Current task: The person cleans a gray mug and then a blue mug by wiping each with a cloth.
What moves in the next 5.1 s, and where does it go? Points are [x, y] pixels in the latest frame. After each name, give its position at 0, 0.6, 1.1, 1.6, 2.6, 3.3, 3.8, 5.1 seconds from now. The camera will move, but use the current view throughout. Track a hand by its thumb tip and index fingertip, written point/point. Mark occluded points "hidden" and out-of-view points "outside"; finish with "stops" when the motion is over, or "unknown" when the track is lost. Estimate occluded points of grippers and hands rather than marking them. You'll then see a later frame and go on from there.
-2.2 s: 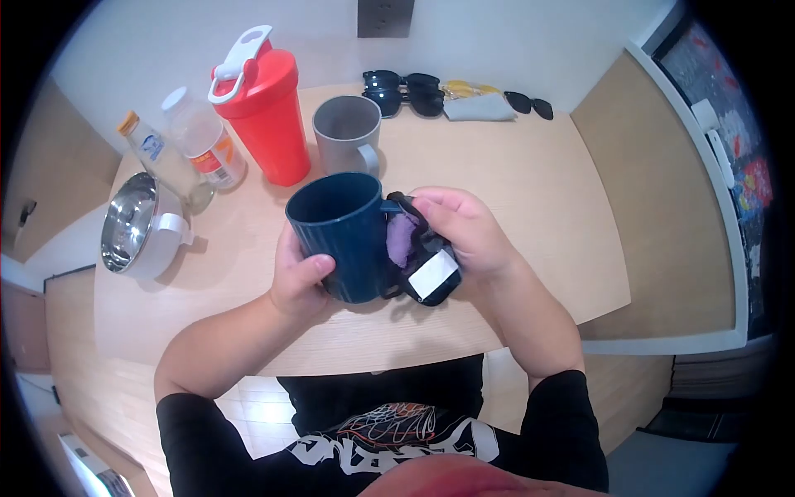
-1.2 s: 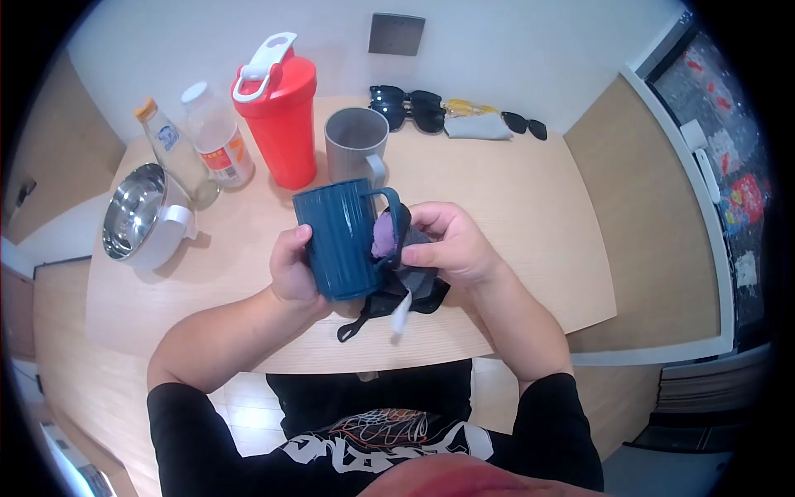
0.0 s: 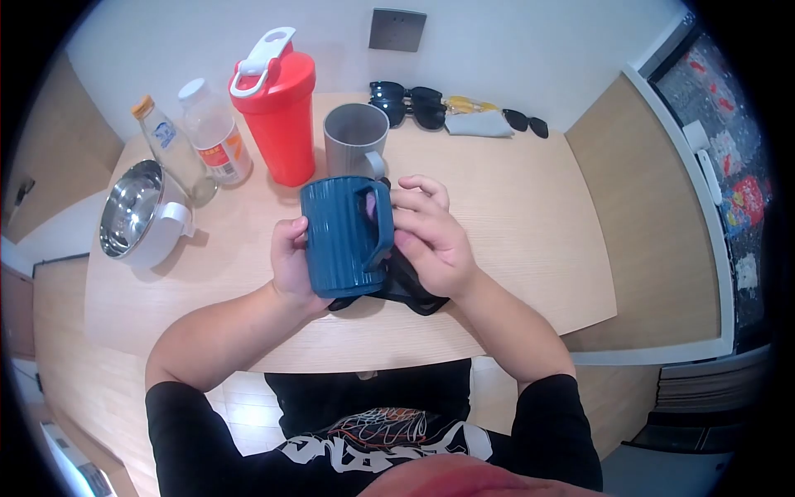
blue ribbed mug: [344, 237] [345, 237] [346, 235] [348, 238] [354, 243] [363, 252] [342, 229] [350, 244]
gray and purple cleaning cloth: [405, 283] [401, 283] [410, 273] [415, 248] [423, 279] [426, 295] [417, 287] [417, 286]
left hand: [297, 211]/[360, 202] [302, 212]/[357, 206] [300, 211]/[356, 205] [304, 213]/[361, 208] [312, 215]/[370, 212] [320, 219]/[376, 217] [291, 197]/[353, 195] [311, 207]/[368, 208]
right hand: [393, 238]/[373, 220] [390, 243]/[359, 226] [393, 233]/[388, 196] [429, 194]/[445, 199] [408, 222]/[425, 205] [375, 228]/[402, 184] [369, 238]/[380, 218] [391, 247]/[424, 230]

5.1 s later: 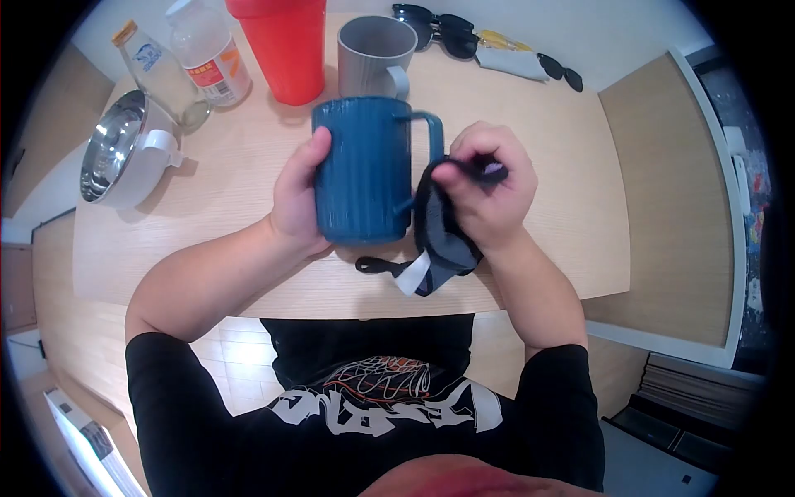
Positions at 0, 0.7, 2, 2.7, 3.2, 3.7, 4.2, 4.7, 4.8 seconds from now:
blue ribbed mug: [363, 169] [376, 206] [366, 189] [366, 170] [370, 173] [371, 176] [363, 171] [352, 156] [349, 150]
gray and purple cleaning cloth: [443, 226] [462, 223] [445, 227] [438, 239] [441, 237] [442, 237] [441, 236] [437, 231] [435, 231]
left hand: [317, 122]/[386, 129] [343, 154]/[409, 162] [307, 129]/[388, 136] [319, 116]/[388, 128] [333, 122]/[391, 133] [332, 123]/[394, 133] [308, 114]/[386, 125] [292, 113]/[366, 115] [289, 112]/[363, 113]
right hand: [416, 175]/[457, 159] [423, 158]/[434, 153] [415, 139]/[413, 157] [392, 157]/[418, 168] [401, 143]/[424, 161] [403, 146]/[427, 161] [388, 182]/[402, 170] [396, 166]/[397, 165] [393, 166]/[396, 168]

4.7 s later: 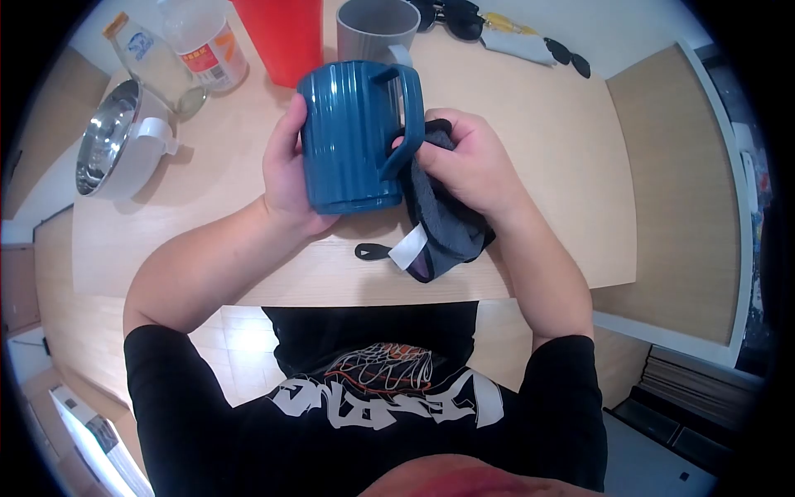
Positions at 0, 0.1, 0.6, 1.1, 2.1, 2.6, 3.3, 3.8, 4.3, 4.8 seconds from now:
blue ribbed mug: [352, 137] [349, 131] [350, 134] [377, 165] [369, 173] [367, 144] [368, 157] [367, 149] [365, 149] [378, 162]
gray and purple cleaning cloth: [441, 215] [439, 215] [425, 223] [447, 218] [449, 201] [425, 229] [428, 222] [419, 236] [415, 236] [440, 204]
left hand: [288, 94]/[367, 95] [285, 93]/[363, 93] [290, 92]/[366, 93] [319, 106]/[391, 121] [324, 108]/[398, 121] [300, 92]/[385, 98] [315, 102]/[397, 109] [305, 93]/[392, 109] [299, 87]/[394, 104] [340, 114]/[399, 125]
right hand: [398, 147]/[399, 146] [395, 147]/[398, 149] [379, 190]/[399, 171] [410, 160]/[439, 151] [409, 130]/[432, 134] [378, 203]/[400, 167] [388, 177]/[453, 162] [372, 208]/[444, 181] [369, 214]/[430, 181] [406, 145]/[470, 132]

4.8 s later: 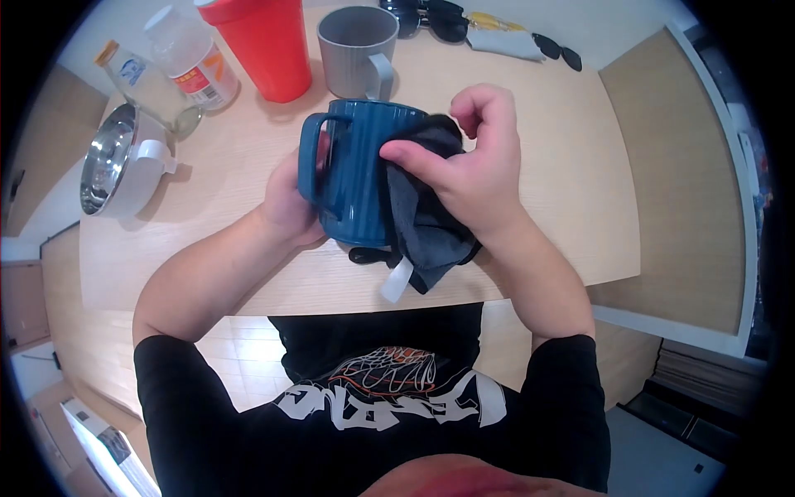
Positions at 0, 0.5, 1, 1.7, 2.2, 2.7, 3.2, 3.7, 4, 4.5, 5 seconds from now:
blue ribbed mug: [365, 171] [346, 156] [318, 125] [345, 157] [346, 147] [361, 155] [375, 156] [372, 149] [372, 159] [379, 144] [382, 146]
gray and purple cleaning cloth: [426, 209] [384, 181] [356, 159] [397, 232] [378, 250] [374, 253] [427, 231] [392, 248] [411, 241] [423, 224] [428, 220]
left hand: [324, 128]/[385, 133] [318, 121]/[375, 115] [269, 116]/[352, 109] [304, 134]/[383, 122] [289, 117]/[366, 114] [298, 120]/[373, 125] [338, 194]/[370, 111] [336, 158]/[367, 107] [325, 146]/[371, 117] [342, 152]/[377, 106] [352, 164]/[381, 120]
right hand: [389, 153]/[451, 135] [366, 184]/[363, 100] [357, 207]/[322, 170] [376, 194]/[361, 176] [361, 218]/[360, 200] [362, 214]/[362, 199] [403, 149]/[421, 131] [388, 186]/[393, 173] [392, 171]/[402, 161] [412, 144]/[427, 132] [420, 132]/[436, 122]

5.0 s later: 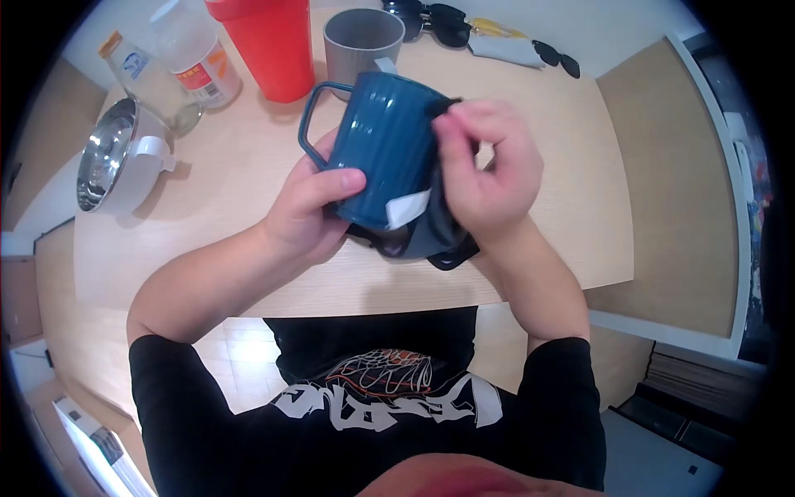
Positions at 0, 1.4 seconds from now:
left hand: [358, 167]/[385, 124] [337, 142]/[374, 128]
right hand: [425, 137]/[442, 129] [423, 160]/[437, 145]

